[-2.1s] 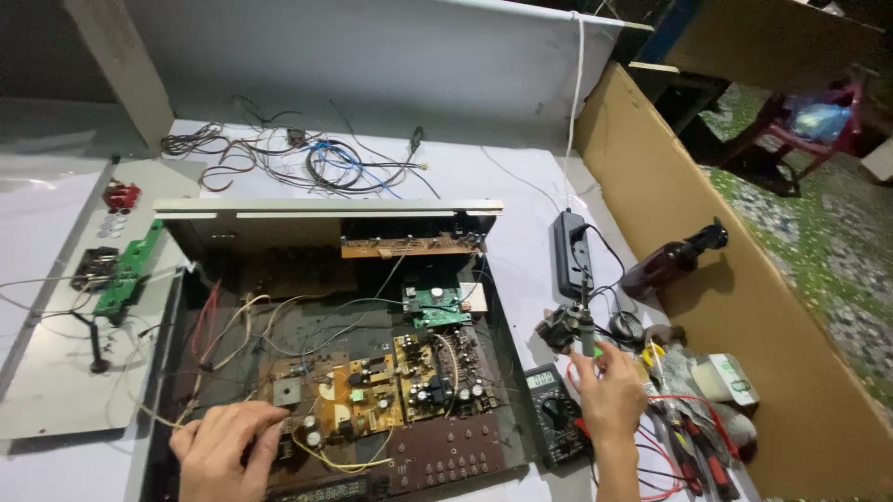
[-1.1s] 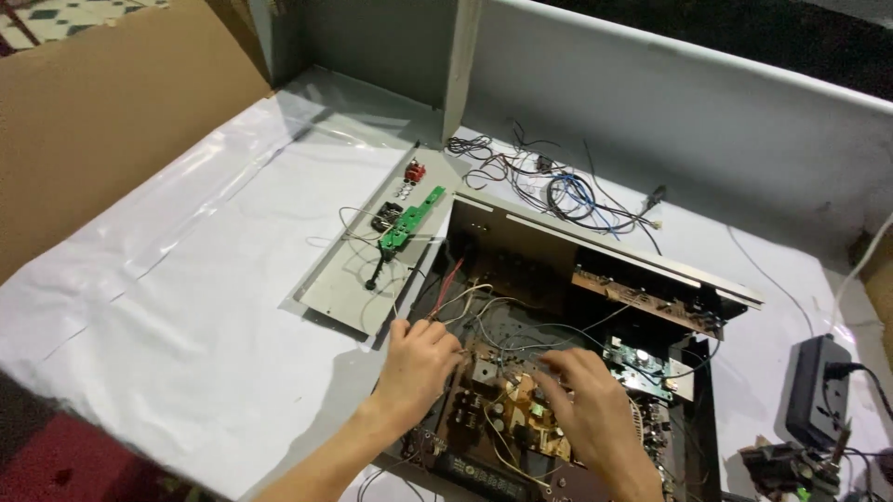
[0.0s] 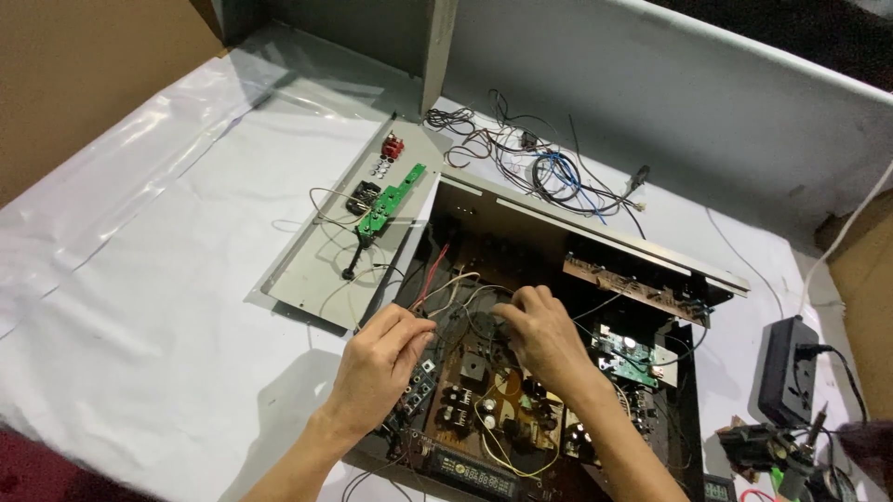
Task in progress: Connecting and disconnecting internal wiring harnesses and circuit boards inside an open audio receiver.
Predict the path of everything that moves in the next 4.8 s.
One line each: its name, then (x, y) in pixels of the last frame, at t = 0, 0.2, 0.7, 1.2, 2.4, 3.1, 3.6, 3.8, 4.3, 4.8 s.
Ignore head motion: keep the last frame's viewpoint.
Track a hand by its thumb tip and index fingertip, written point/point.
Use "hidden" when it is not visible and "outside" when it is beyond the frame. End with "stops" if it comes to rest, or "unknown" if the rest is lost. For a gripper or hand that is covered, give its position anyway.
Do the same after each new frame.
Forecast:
thin grey wire: (586, 314) (586, 314) (573, 320) hidden (581, 313) (587, 318) (641, 337) (644, 334) (624, 333) (620, 332)
thin dark wire: (446, 315) (417, 304) (371, 287) (377, 283) (407, 308) (423, 320) (491, 353) (494, 350) (488, 357) (484, 360)
left hand: (428, 334)/(435, 325) (401, 317)/(407, 307) (364, 302)/(368, 294) (365, 301)/(370, 294) (398, 321)/(403, 313) (413, 331)/(418, 331) (487, 352)/(492, 356) (486, 350)/(492, 358) (485, 359)/(489, 363) (482, 367)/(478, 375)
right hand: (517, 335)/(496, 308) (500, 323)/(492, 304) (426, 337)/(436, 323) (622, 400)/(604, 356) (461, 318)/(474, 326) (492, 311)/(488, 301) (517, 365)/(514, 354) (514, 364)/(513, 355) (502, 362)/(499, 356) (493, 371)/(490, 362)

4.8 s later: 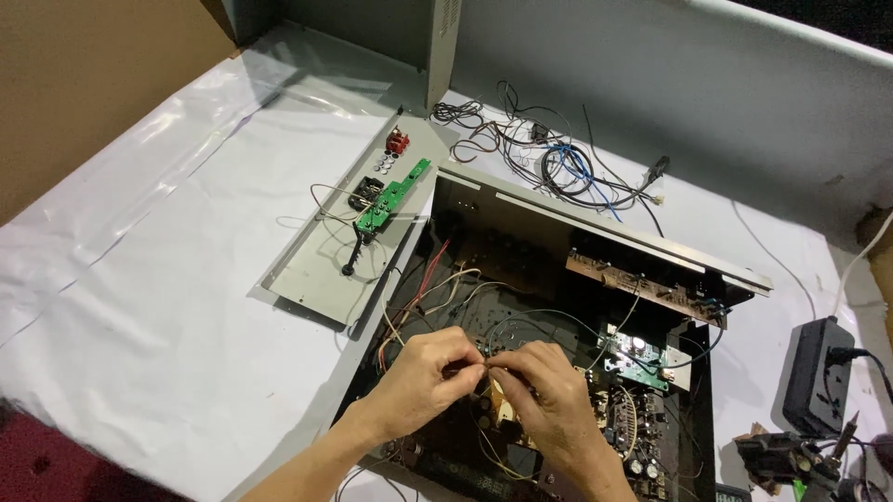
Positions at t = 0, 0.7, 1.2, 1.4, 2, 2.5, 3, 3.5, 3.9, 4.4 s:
thin grey wire: (613, 339) (591, 334) (590, 340) (586, 339) (585, 318) (580, 321) (584, 321) (623, 331) (637, 341) (629, 338)
thin dark wire: (484, 363) (476, 369) (485, 370) (473, 368) (459, 350) (459, 347) (464, 350) (518, 379) (536, 391) (525, 385)
left hand: (482, 369)/(478, 377) (476, 373)/(464, 388) (476, 369)/(469, 378) (470, 371)/(465, 385) (451, 358)/(447, 368) (450, 353)/(443, 365) (453, 357)/(449, 367) (513, 387)/(508, 393) (539, 399)/(534, 406) (527, 394)/(523, 401)
right hand: (493, 374)/(490, 364) (484, 377)/(485, 373) (490, 374)/(488, 376) (477, 376)/(479, 375) (474, 324)/(475, 332) (469, 342)/(484, 336) (476, 329)/(477, 338) (525, 385)/(512, 373) (538, 391)/(535, 394) (530, 384)/(531, 373)

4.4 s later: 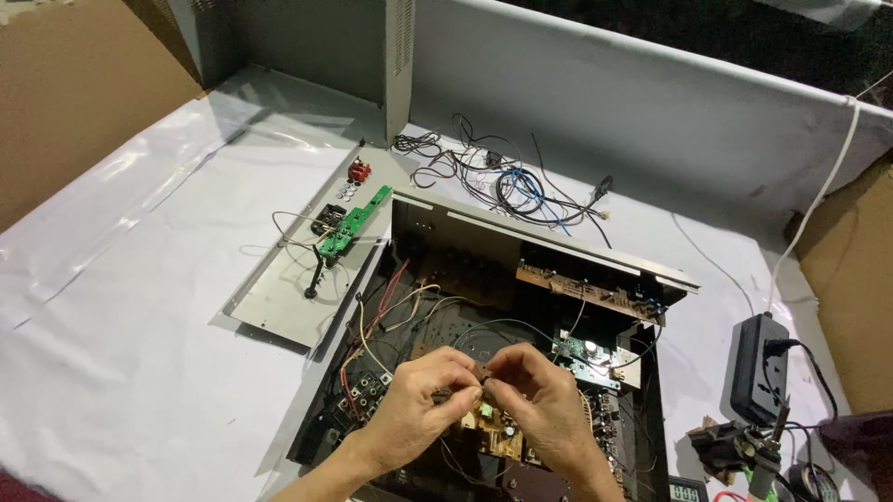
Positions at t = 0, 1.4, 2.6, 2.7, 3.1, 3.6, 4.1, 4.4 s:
left hand: (480, 390)/(478, 398) (469, 390)/(467, 400) (474, 398)/(467, 413) (469, 397)/(466, 410) (472, 391)/(466, 402) stops
right hand: (486, 384)/(487, 373) (478, 383)/(470, 386) (478, 387)/(476, 389) (481, 387)/(474, 389) (489, 375)/(483, 383) (478, 378)/(474, 387) stops

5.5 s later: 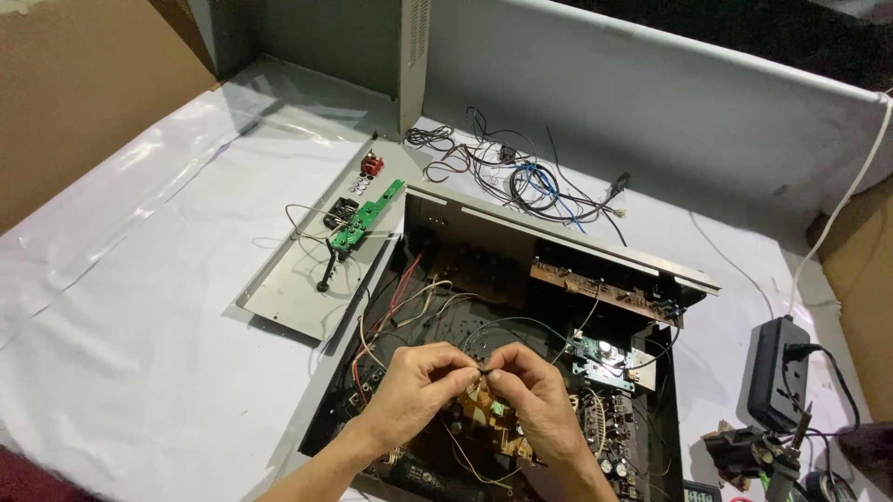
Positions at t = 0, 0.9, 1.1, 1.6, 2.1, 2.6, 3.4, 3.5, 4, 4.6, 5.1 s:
thin grey wire: (576, 333) (574, 340) (568, 338) (572, 336) (565, 323) (562, 322) (547, 336) (547, 336) (572, 316) (571, 305) (575, 306)
thin dark wire: (480, 370) (475, 373) (474, 374) (475, 373) (455, 374) (447, 399) (449, 381) (449, 378) (480, 338) (496, 333) (495, 341)
left hand: (478, 374)/(481, 382) (473, 374)/(477, 381) (471, 373)/(471, 386) (474, 372)/(471, 383) (448, 376)/(447, 386) (443, 401)/(435, 410) (443, 384)/(442, 393) (445, 380)/(442, 391) (478, 338)/(479, 350) (495, 330)/(489, 350) (494, 342)/(488, 349)
right hand: (490, 373)/(486, 376) (485, 382)/(480, 387) (487, 385)/(474, 387) (477, 379)/(476, 383) (506, 364)/(501, 360) (478, 369)/(480, 365) (464, 397)/(459, 376) (454, 404)/(448, 374) (486, 350)/(484, 339) (502, 342)/(506, 339) (501, 350)/(501, 346)

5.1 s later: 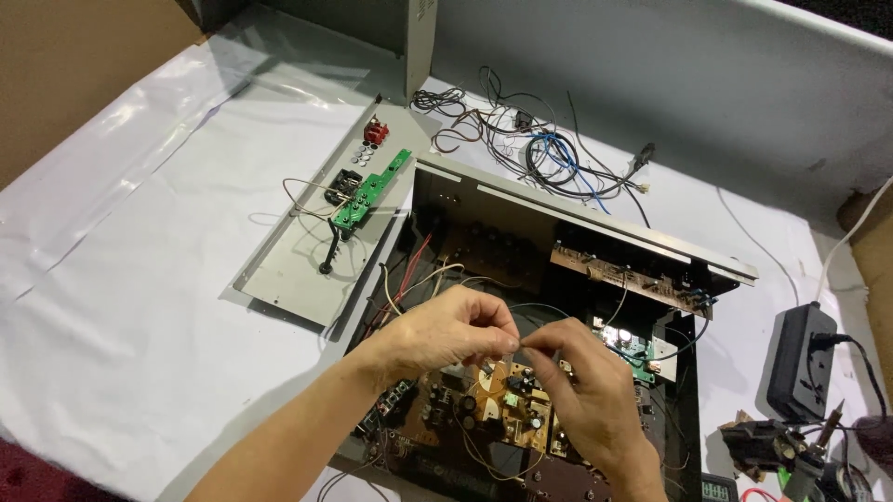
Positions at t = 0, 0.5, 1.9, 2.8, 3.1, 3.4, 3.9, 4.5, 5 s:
black electrical tape roll: hidden hidden hidden outside outside (745, 419) (516, 348) (504, 354) (502, 354)
thin grey wire: (614, 315) (616, 318) (623, 339) stops
thin dark wire: (518, 344) (524, 336) hidden (475, 362) (479, 371) (486, 384) (500, 408) (494, 392) (488, 387)
left hand: (516, 345)/(510, 353) (522, 344)/(516, 338) (469, 349)/(468, 360) (464, 357)/(464, 362) (471, 368)/(471, 373) (492, 400)/(494, 398) (497, 408)/(495, 415) (492, 393)/(493, 398) (485, 386)/(481, 401)
right hand: (524, 355)/(523, 349) (529, 342)/(523, 346) outside outside outside (726, 385)/(722, 369) (517, 333)/(509, 325) (504, 335)/(502, 333) (503, 333)/(498, 333)

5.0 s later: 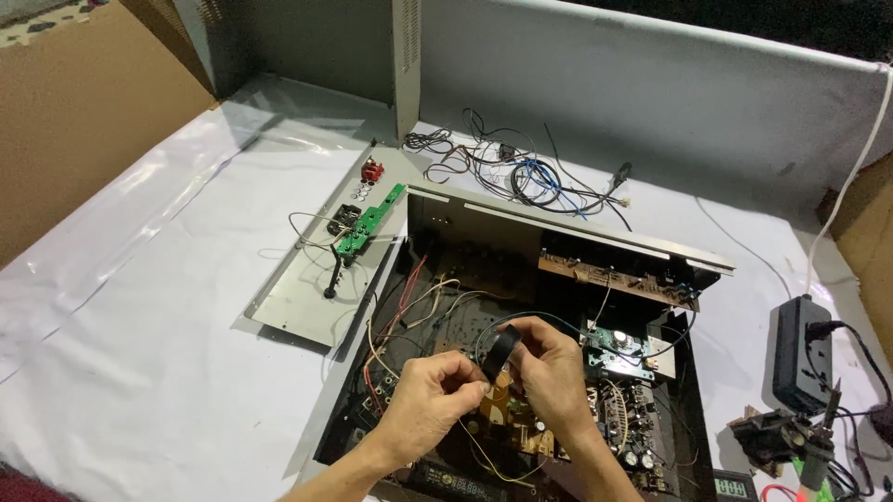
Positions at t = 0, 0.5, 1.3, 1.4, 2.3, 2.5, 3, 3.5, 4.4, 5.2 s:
black electrical tape roll: (500, 354) (496, 354) (496, 358) (495, 359) (489, 361) (490, 359) (493, 358) (488, 360) (462, 406) (476, 406)
thin dark wire: (488, 386) (487, 388) (483, 387) (482, 387) (475, 387) (477, 387) (477, 385) (472, 385) hidden (478, 371)
left hand: (486, 385)/(483, 399) (484, 387)/(480, 397) (481, 387)/(477, 396) (480, 388)/(481, 393) (465, 391)/(459, 395) (471, 391)/(462, 396) (473, 388)/(475, 392) (471, 384)/(475, 395) (463, 363)/(460, 366) (469, 370)/(473, 375)
right hand: (500, 337)/(496, 337) (497, 339)/(492, 337) (496, 340)/(489, 337) (495, 343)/(488, 337) (495, 347)/(485, 332) (492, 344)/(486, 332) (494, 342)/(490, 328) (496, 350)/(484, 333) (469, 385)/(444, 392) (474, 393)/(479, 378)

